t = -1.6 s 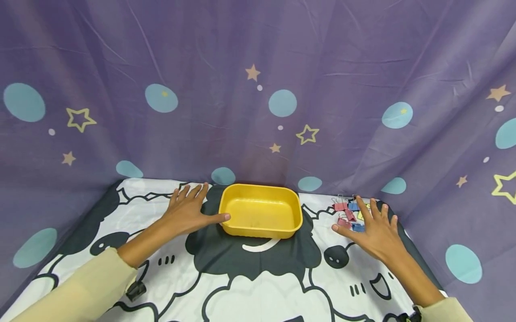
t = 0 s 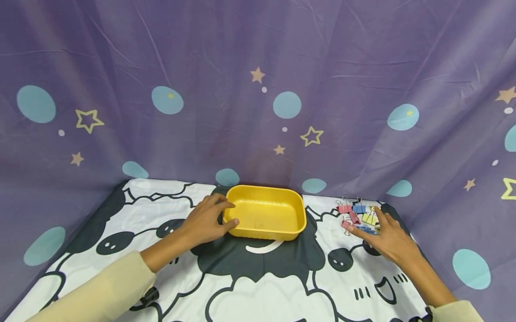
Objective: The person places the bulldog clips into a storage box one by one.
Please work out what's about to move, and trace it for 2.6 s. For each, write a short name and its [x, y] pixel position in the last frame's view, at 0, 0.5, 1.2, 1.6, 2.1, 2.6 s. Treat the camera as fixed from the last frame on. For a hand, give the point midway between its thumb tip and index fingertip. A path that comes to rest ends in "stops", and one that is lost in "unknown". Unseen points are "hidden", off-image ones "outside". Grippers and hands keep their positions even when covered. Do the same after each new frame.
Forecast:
left hand: [230, 214] [231, 227] stops
right hand: [360, 217] [364, 218] [371, 218] [376, 219] [381, 228] [384, 227]

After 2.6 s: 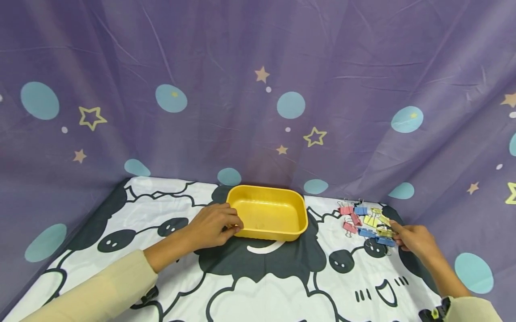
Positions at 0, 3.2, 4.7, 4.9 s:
yellow bulldog clip: [385, 231] hidden [352, 198] [347, 197]
left hand: [235, 230] [232, 229] [222, 226] [221, 225]

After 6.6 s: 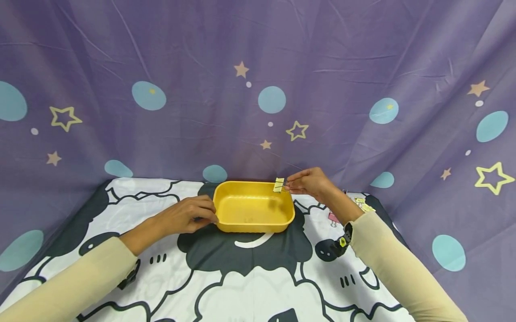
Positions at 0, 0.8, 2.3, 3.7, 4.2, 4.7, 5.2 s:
yellow bulldog clip: [279, 185] [262, 197] [227, 217] stops
right hand: [282, 182] [264, 191] [231, 209] [279, 193] [291, 194] [305, 195] [315, 200]

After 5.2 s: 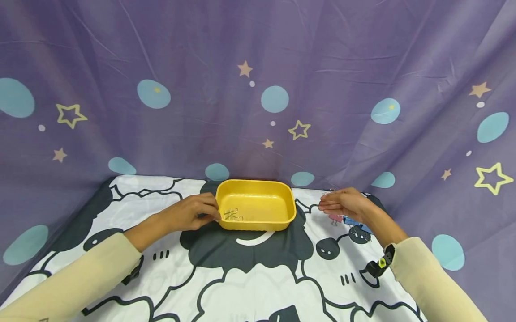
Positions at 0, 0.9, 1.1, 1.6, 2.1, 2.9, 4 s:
right hand: [316, 199] [340, 208] [347, 212] [358, 220] [371, 223] [372, 227] [377, 220]

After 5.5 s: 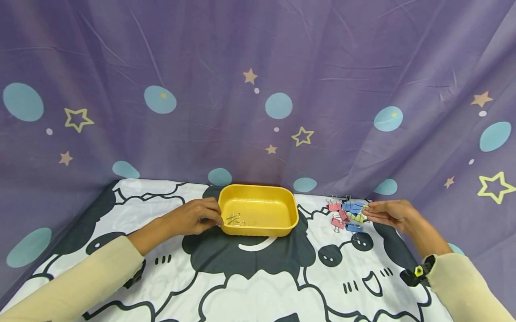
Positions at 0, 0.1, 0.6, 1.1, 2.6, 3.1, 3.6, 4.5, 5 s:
blue bulldog clip: [356, 208] [354, 208] [348, 207] [346, 203] [316, 195] [307, 194] [296, 190] [276, 199] [265, 208]
right hand: [362, 207] [360, 207] [355, 205] [348, 201] [322, 192] [312, 190] [300, 187] [279, 193] [268, 201]

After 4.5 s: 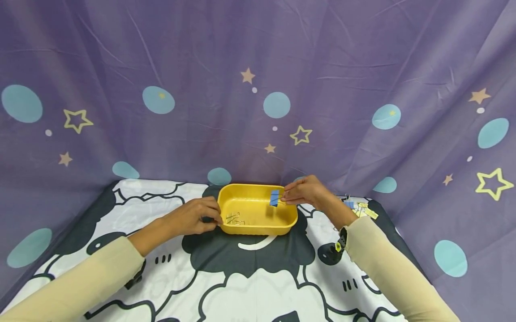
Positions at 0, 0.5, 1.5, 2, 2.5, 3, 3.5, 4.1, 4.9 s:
blue bulldog clip: [275, 198] [264, 207] [242, 216] [239, 219] stops
right hand: [278, 192] [267, 200] [244, 209] [258, 201] [273, 194] [289, 192] [305, 196] [322, 207] [349, 220]

